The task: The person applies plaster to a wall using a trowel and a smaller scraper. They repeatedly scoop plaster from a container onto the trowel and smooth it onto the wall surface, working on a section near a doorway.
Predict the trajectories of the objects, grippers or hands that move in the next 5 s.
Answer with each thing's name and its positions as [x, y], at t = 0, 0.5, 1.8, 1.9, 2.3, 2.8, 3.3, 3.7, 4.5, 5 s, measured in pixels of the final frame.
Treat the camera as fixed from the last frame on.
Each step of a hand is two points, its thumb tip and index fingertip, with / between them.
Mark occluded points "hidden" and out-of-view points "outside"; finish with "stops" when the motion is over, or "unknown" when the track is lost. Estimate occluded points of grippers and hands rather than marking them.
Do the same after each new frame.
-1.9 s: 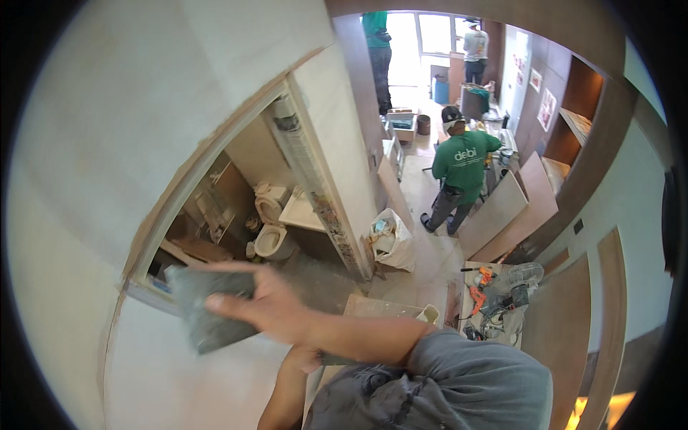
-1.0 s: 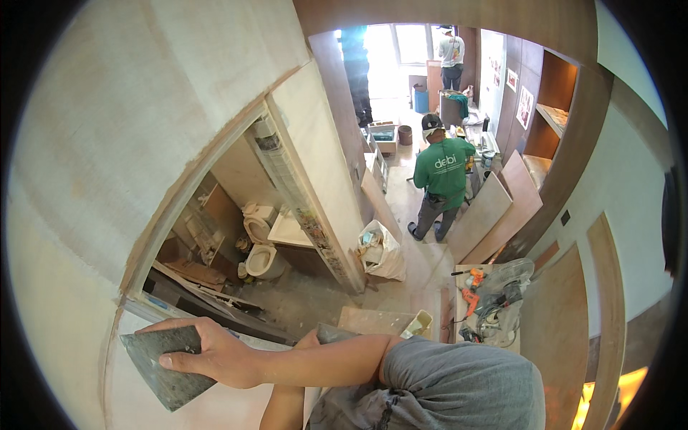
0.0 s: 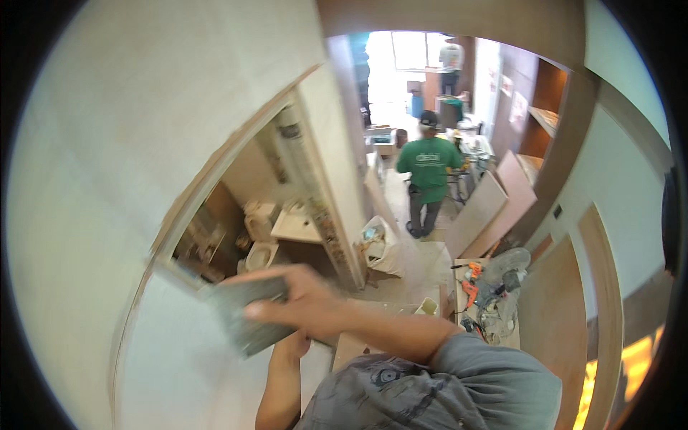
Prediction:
dark metal scraper blade: [254, 314] [303, 311] [314, 315] [315, 316] [311, 327] [328, 303] [322, 307] [322, 307] [320, 314] [324, 301]
dark metal scraper blade: [327, 315] [265, 322] [292, 330] [293, 331] [318, 349] [292, 322] [283, 322] [293, 317] [301, 320] [276, 314]
left hand: [300, 302]/[307, 291] [275, 321]/[280, 315] [309, 328]/[309, 323] [310, 330]/[311, 324] [318, 340]/[322, 333] [300, 333]/[288, 314] [297, 330]/[287, 317] [303, 327]/[298, 316] [312, 328]/[306, 320] [287, 325]/[281, 316]
right hand: [249, 314]/[233, 287] [301, 309]/[286, 292] [313, 313]/[293, 300] [314, 315]/[293, 302] [317, 327]/[293, 320] [326, 301]/[313, 285] [319, 305]/[307, 289] [317, 307]/[307, 291] [315, 311]/[302, 297] [322, 302]/[312, 285]

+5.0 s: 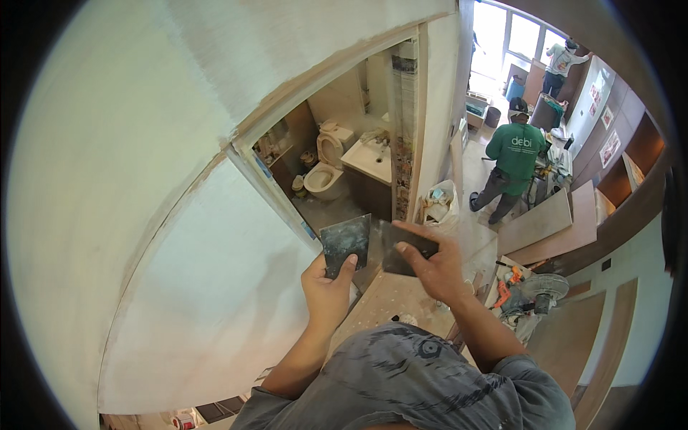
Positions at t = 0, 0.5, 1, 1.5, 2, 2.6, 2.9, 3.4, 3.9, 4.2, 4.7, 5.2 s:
dark metal scraper blade: [406, 247] [400, 258] [403, 262] [407, 264] [430, 252] [409, 248] [406, 249] [403, 245] [412, 271] [385, 276] [396, 234] [379, 238]
dark metal scraper blade: [345, 244] [354, 253] [350, 255] [359, 257] [373, 273] [368, 272] [365, 272] [364, 273] [372, 269] [347, 249] [357, 265] [333, 284]
left hand: [353, 260]/[349, 248] [366, 265]/[360, 250] [357, 267]/[366, 256] [361, 272]/[371, 265] [363, 271]/[374, 255] [355, 267]/[368, 256] [352, 267]/[371, 257] [353, 267]/[373, 257] [370, 263]/[382, 265] [336, 240]/[346, 240] [332, 251]/[347, 253] [338, 279]/[340, 290]
right hand: [404, 247]/[399, 225] [396, 252]/[391, 232] [398, 257]/[393, 237] [404, 257]/[399, 234] [440, 258]/[451, 229] [407, 257]/[410, 239] [401, 260]/[402, 238] [397, 259]/[395, 231] [398, 277]/[391, 260] [395, 290]/[385, 267] [399, 250]/[391, 228] [375, 248]/[376, 232]

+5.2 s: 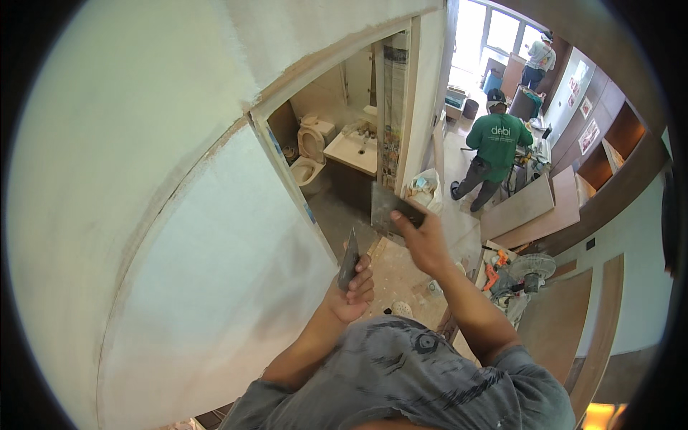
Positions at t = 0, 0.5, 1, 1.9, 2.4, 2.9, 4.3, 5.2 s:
dark metal scraper blade: [393, 211] [405, 288] [440, 265] [465, 323] [448, 311] hidden [463, 313] [470, 310]
dark metal scraper blade: [348, 261] [360, 269] [382, 250] [411, 278] [423, 281] [424, 279] [445, 285] [444, 285]
left hand: [352, 256]/[356, 267] [354, 252]/[363, 261] [383, 249]/[380, 242] [414, 275]/[409, 271] [423, 279]/[421, 277] [424, 276]/[422, 276] [444, 274]/[442, 280] [444, 276]/[441, 280]
right hand: [391, 220]/[390, 206] [405, 272]/[403, 268] [447, 256]/[445, 255] [475, 317]/[472, 316] [454, 297]/[458, 293] [448, 283]/[448, 286] [473, 300]/[470, 299] [477, 295]/[474, 296]

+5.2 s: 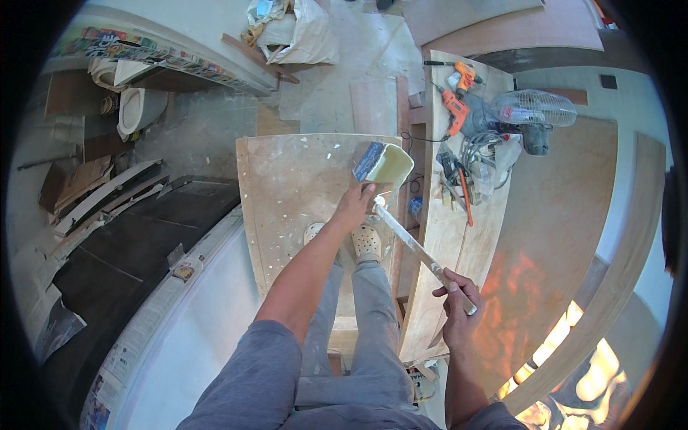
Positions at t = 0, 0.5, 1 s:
dark metal scraper blade: [437, 335] [402, 230] [426, 301]
dark metal scraper blade: [377, 200] [355, 217] [289, 310]
long plaster-coated stick: [424, 256] [403, 189] hidden
left hand: [371, 185]/[370, 185] [341, 202]/[348, 203] [230, 321]/[259, 287]
right hand: [453, 282]/[446, 272] [411, 192]/[412, 190] [435, 274]/[423, 280]

